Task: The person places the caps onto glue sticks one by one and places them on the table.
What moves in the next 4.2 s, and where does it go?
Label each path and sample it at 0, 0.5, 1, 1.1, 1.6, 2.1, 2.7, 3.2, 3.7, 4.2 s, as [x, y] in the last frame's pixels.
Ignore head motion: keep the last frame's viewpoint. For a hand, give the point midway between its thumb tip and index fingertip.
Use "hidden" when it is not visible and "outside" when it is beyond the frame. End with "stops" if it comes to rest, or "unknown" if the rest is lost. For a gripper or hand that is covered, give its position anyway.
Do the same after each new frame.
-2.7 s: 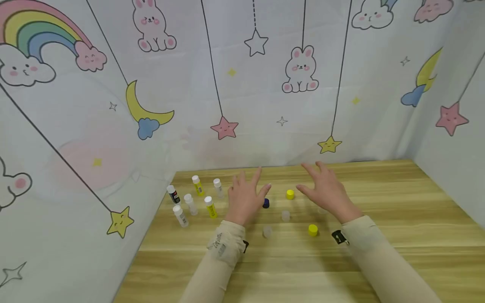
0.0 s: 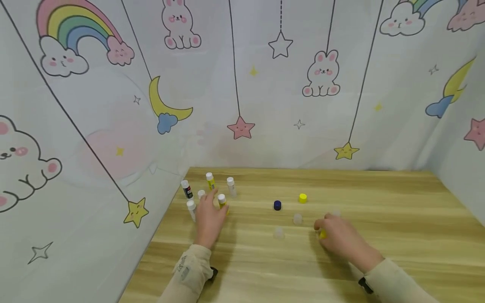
yellow glue stick: [223, 203] [222, 203] [222, 203] [222, 203] [225, 199] [233, 193] [246, 192] [258, 194] [265, 196] [274, 198]
yellow cap: [323, 235] [323, 236] [323, 235] [323, 235] [324, 228] [325, 219] [321, 211] [316, 204] [317, 200] [313, 197]
left hand: [219, 196] [220, 201] [222, 205] [222, 205] [224, 199] [233, 193] [243, 192] [252, 193] [258, 195] [265, 197]
right hand: [314, 232] [317, 236] [318, 234] [319, 233] [317, 227] [319, 219] [311, 212] [306, 205] [307, 199] [303, 198]

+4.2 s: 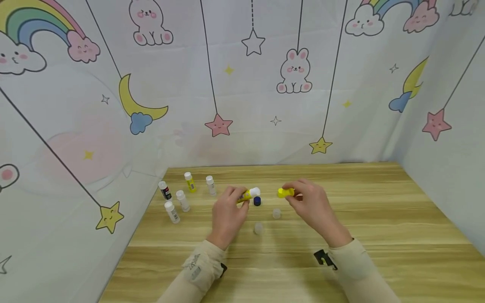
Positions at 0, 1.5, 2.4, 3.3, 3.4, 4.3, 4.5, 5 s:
yellow glue stick: [249, 195] [262, 200] [261, 201] [261, 202] [261, 202] [263, 202] [266, 204] [266, 205]
yellow cap: [289, 192] [278, 197] [275, 199] stops
left hand: [244, 194] [256, 201] [256, 202] [256, 202] [256, 202] [259, 203] [261, 205] [263, 206]
right hand: [280, 193] [269, 198] [266, 200] [265, 201] stops

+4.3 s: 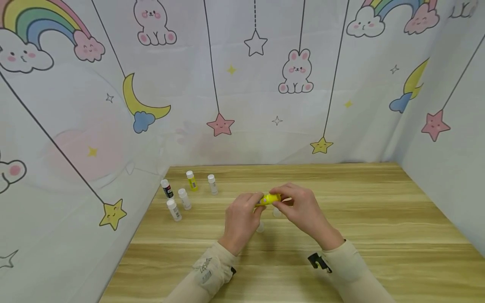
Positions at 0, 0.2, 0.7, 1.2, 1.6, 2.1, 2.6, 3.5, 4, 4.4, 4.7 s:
yellow glue stick: [264, 200] [267, 202] [268, 202] [274, 199] [289, 200] [309, 201] [326, 210] [364, 216] [384, 217] [390, 220] [390, 219]
yellow cap: [274, 198] [274, 199] [276, 199] [287, 194] [302, 194] [321, 195] [338, 202] [375, 207] [392, 207] [399, 209] [399, 210]
left hand: [261, 201] [262, 203] [264, 204] [252, 193] [245, 187] [237, 182] [228, 179] [215, 175] [210, 172] [209, 174] [210, 177]
right hand: [267, 198] [267, 198] [265, 201] [275, 197] [289, 196] [307, 198] [325, 204] [361, 209] [379, 210] [384, 211] [384, 212]

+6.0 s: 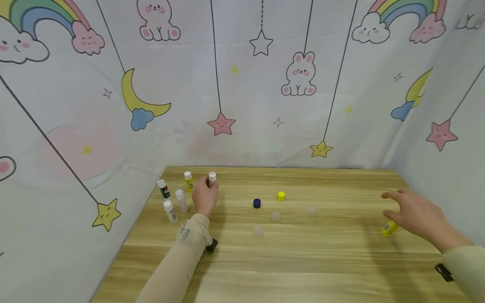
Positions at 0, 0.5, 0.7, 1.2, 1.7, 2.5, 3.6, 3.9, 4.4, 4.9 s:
white glue stick: [212, 179] [218, 178] [221, 176] [228, 175] [231, 178] [235, 181] [237, 180] [237, 180] [241, 181] [245, 182]
clear cap: [311, 211] [311, 211] [311, 211] [311, 211] [311, 211] [310, 210] [311, 198] [310, 197] [306, 193] [301, 190]
left hand: [212, 179] [218, 177] [221, 176] [227, 173] [230, 177] [233, 180] [234, 179] [236, 180] [238, 180] [242, 181]
right hand: [374, 205] [351, 195] [341, 193] [322, 197] [306, 204] [302, 209] [301, 199] [300, 197] [294, 193] [290, 190]

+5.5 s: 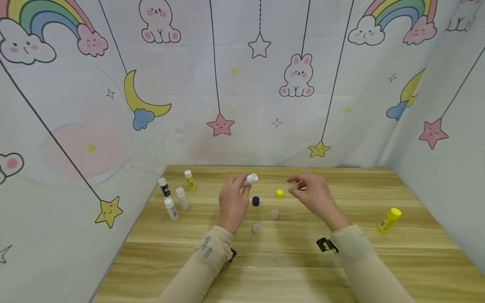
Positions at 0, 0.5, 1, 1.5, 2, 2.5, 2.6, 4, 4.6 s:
white glue stick: [249, 181] [255, 184] [259, 187] [262, 188] stops
clear cap: [293, 185] [287, 185] [282, 185] [280, 185] [277, 185] stops
left hand: [246, 180] [252, 184] [256, 187] [259, 188] stops
right hand: [283, 186] [278, 184] [273, 184] [271, 184] [268, 184] stops

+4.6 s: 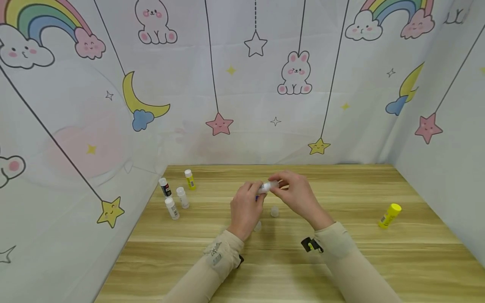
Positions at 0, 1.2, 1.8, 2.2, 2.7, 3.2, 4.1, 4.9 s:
white glue stick: [264, 189] [265, 189] [266, 191] [261, 191] [263, 193] [272, 198] [289, 205] [310, 209]
clear cap: [274, 184] [272, 186] [271, 188] [267, 188] [273, 189] [284, 193] [301, 200] [322, 202]
left hand: [261, 188] [262, 189] [262, 194] [258, 191] [255, 189] [243, 187] [219, 182] [195, 180]
right hand: [265, 184] [264, 185] [264, 187] [260, 187] [265, 188] [276, 192] [291, 200] [311, 203]

